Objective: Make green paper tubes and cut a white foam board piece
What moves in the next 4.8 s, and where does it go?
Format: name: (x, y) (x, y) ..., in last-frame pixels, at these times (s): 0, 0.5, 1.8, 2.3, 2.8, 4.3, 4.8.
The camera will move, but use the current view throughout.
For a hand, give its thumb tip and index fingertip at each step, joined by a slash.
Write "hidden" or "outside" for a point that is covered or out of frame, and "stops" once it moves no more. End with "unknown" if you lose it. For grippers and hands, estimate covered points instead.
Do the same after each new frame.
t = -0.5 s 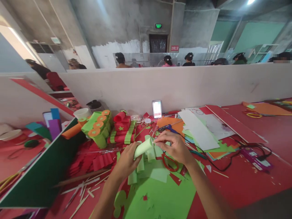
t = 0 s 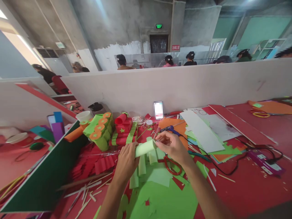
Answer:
light green paper tube: (144, 148) (144, 146) (148, 133) (151, 132) (151, 134) (151, 131) (146, 130)
left hand: (135, 154)/(139, 147) (134, 150)/(139, 145) (141, 137)/(145, 131) (145, 135)/(148, 129) (147, 138)/(149, 131) (150, 135)/(149, 131) (144, 134)/(144, 128)
right hand: (157, 143)/(156, 141) (155, 142)/(154, 139) (192, 142)/(191, 143) (191, 144)/(189, 145) (188, 136)/(189, 138) (162, 123)/(162, 123) (164, 125)/(163, 125)

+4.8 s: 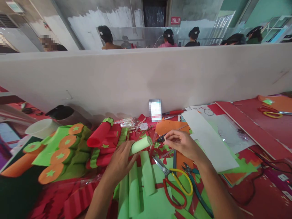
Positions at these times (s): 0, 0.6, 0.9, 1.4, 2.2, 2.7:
light green paper tube: (139, 145) (137, 145) (137, 145) (139, 146) (140, 149) (143, 151)
left hand: (138, 153)/(137, 144) (137, 152)/(135, 144) (136, 152)/(135, 146) (137, 154)/(136, 145) (137, 155)/(138, 147) (140, 156)/(140, 149)
right hand: (165, 144)/(164, 142) (166, 154)/(159, 156) (165, 151)/(159, 153) (165, 154)/(160, 153) (156, 149)/(156, 148) (155, 147)/(155, 150)

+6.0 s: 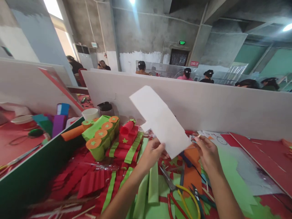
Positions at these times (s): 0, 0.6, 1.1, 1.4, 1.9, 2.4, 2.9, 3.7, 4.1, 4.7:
white foam board piece: (160, 120) (131, 111) (178, 127) (185, 128) (189, 128) (188, 126) (184, 125) (184, 123) (182, 124) (180, 124)
left hand: (167, 144)/(169, 146) (162, 139)/(163, 138) (165, 143)/(165, 133) (171, 149)/(172, 138) (180, 156)/(182, 143) (177, 156)/(177, 140) (168, 145)/(172, 141) (171, 153)/(171, 141) stops
right hand: (195, 138)/(195, 138) (173, 145)/(171, 150) (171, 157)/(169, 156) (171, 158)/(175, 163) (179, 158)/(179, 161) (175, 155)/(174, 159) (174, 154)/(174, 158) (171, 154)/(172, 159) (172, 154)/(172, 158) (173, 153)/(171, 155)

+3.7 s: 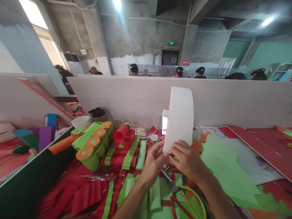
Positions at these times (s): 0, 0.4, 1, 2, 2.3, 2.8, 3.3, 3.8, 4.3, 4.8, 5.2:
white foam board piece: (179, 120) (177, 121) (175, 121) (165, 113) (165, 109) (164, 114) (165, 114) (163, 114) (164, 113) stops
left hand: (169, 153)/(168, 140) (168, 150)/(166, 138) (168, 151)/(166, 140) (163, 147)/(160, 138) (163, 147)/(161, 140) (166, 146)/(165, 141) (167, 149)/(166, 140) (165, 146)/(164, 141) stops
right hand: (170, 154)/(171, 159) (170, 153)/(171, 158) (171, 153)/(170, 155) (179, 142)/(182, 128) (170, 146)/(170, 135) (165, 148)/(165, 138) (167, 145)/(168, 136) stops

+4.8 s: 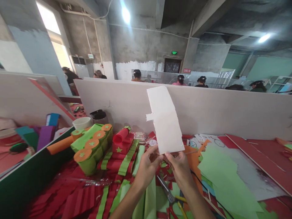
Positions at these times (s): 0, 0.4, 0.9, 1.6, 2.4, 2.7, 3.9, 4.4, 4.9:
white foam board piece: (166, 120) (166, 118) (164, 113) (162, 117) (156, 121) (156, 118) (144, 114) (148, 116) (150, 119)
left hand: (165, 155)/(164, 145) (164, 154)/(164, 146) (166, 156)/(166, 151) (163, 155)/(163, 155) (164, 156)/(166, 153) (165, 159)/(165, 153) (152, 149)/(152, 147) (157, 152)/(154, 154) (156, 152)/(156, 151)
right hand: (166, 152)/(167, 144) (166, 152)/(168, 142) (165, 153)/(167, 143) (165, 154)/(165, 144) (163, 154)/(163, 148) (163, 154)/(162, 151) (177, 167)/(176, 168) (188, 179)/(182, 179) (187, 185)/(181, 187)

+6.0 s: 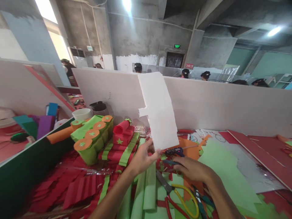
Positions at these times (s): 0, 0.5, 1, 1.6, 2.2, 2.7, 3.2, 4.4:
white foam board piece: (159, 111) (155, 114) (157, 116) (164, 118) (164, 118) (164, 118) (164, 119) (167, 120)
blue-grey utility knife: (172, 163) (169, 167) (187, 166) (184, 159) (182, 158) (181, 158) (181, 157) (192, 152)
left hand: (163, 152)/(163, 145) (160, 147)/(160, 143) (161, 148)/(161, 146) (166, 156)/(165, 151) stops
right hand: (175, 167)/(172, 169) (170, 169)/(168, 172) (191, 171)/(180, 178) (172, 158)/(170, 158) (171, 158)/(168, 156) (172, 158)/(168, 157) (172, 158)/(168, 157) (179, 147)/(174, 145)

